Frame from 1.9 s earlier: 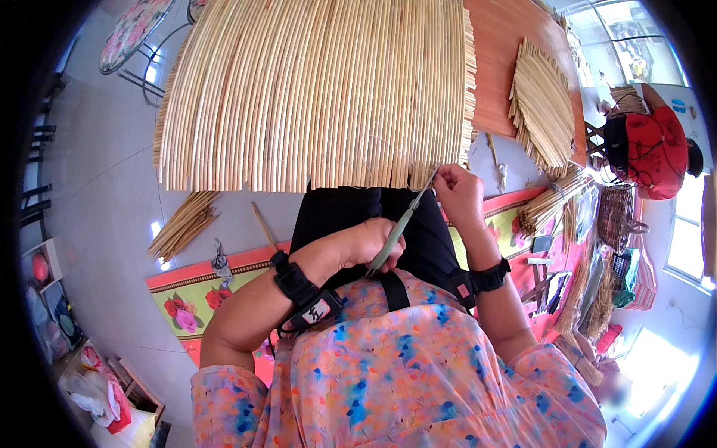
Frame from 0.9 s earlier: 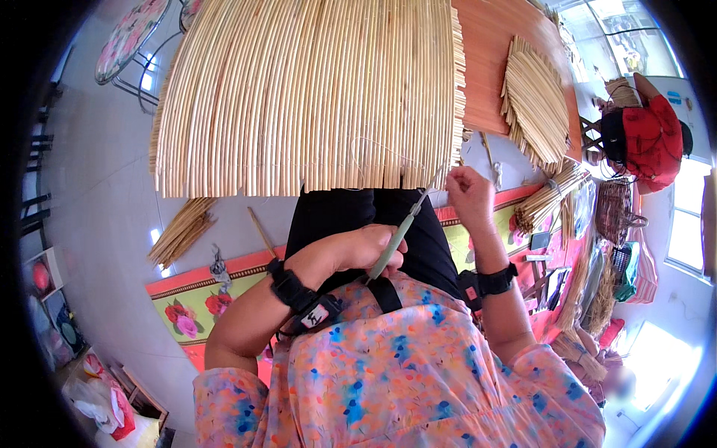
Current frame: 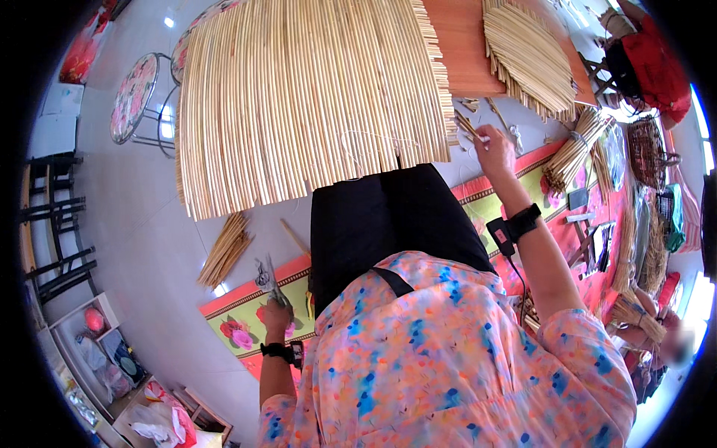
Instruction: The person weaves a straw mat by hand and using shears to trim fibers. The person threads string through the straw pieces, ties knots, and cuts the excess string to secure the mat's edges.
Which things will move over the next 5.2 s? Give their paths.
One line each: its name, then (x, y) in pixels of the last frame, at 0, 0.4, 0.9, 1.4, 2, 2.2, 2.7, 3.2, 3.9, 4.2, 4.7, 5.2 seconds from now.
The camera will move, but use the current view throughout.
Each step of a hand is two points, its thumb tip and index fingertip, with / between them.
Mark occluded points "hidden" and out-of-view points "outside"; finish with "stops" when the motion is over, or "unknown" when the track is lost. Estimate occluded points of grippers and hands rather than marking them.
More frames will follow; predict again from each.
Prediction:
large rectangular straw mat: (311, 92) (311, 92) (305, 95) (301, 95) (291, 100) (273, 101) (286, 92) (314, 74) (295, 79) (296, 78) (294, 79) (311, 59)
green-handled scissors: (276, 291) (288, 286) (291, 284) (294, 274) (295, 280) (295, 283) (296, 290) stops
white string with needle: (372, 139) (372, 139) (372, 139) (372, 139) (372, 139) (367, 131) (356, 175) (230, 111) (292, 108) (297, 106) (297, 108) (345, 118)
left hand: (287, 304)/(277, 303) (299, 303)/(289, 303) (309, 295)/(295, 296) (308, 286)/(298, 289) (304, 192)/(296, 177) (322, 187)/(317, 166) (309, 274)/(307, 270) (76, 209)/(186, 101) (214, 119)/(206, 114) (231, 143)/(230, 130) (246, 153)/(241, 153) (344, 167)/(343, 166)
right hand: (475, 138)/(480, 135) (420, 149)/(423, 141) (446, 128)/(449, 143) (416, 191)/(414, 195) (400, 155)/(383, 160) (401, 151)/(382, 157) (402, 146)/(386, 153) (401, 149)/(385, 157) (398, 154)/(385, 164) (400, 156)/(388, 165) (399, 163)/(390, 173) (366, 156)/(360, 147)

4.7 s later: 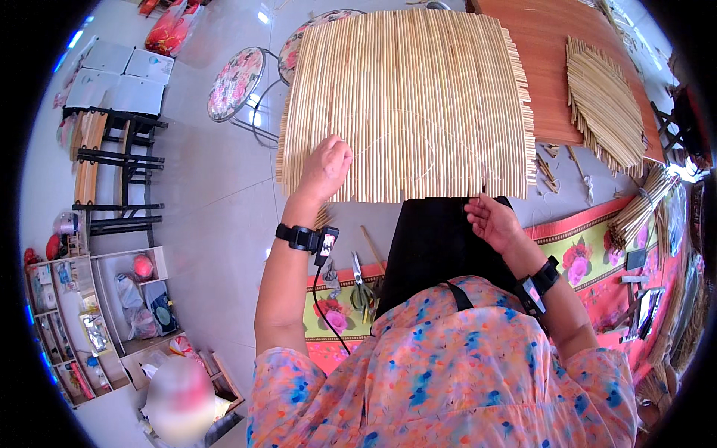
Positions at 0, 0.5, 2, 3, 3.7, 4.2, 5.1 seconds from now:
large rectangular straw mat: (406, 103) (437, 103) (437, 103) (421, 111) (441, 89) (605, 40) (634, 105)
white string with needle: (406, 130) (448, 149) (492, 149) (362, 132) (335, 146) (307, 436) outside
left hand: (351, 157)/(347, 157) (440, 190)/(439, 189) (468, 151)/(474, 135) (170, 101)/(175, 98) (117, 151)/(122, 139) (76, 351)/(65, 337) (92, 397)/(84, 386)
right hand: (483, 196)/(474, 204) (461, 184)/(456, 176) (515, 134)/(506, 131) (495, 186)/(487, 184) (525, 157)/(520, 150) (687, 196)/(689, 176) (670, 175)/(669, 156)

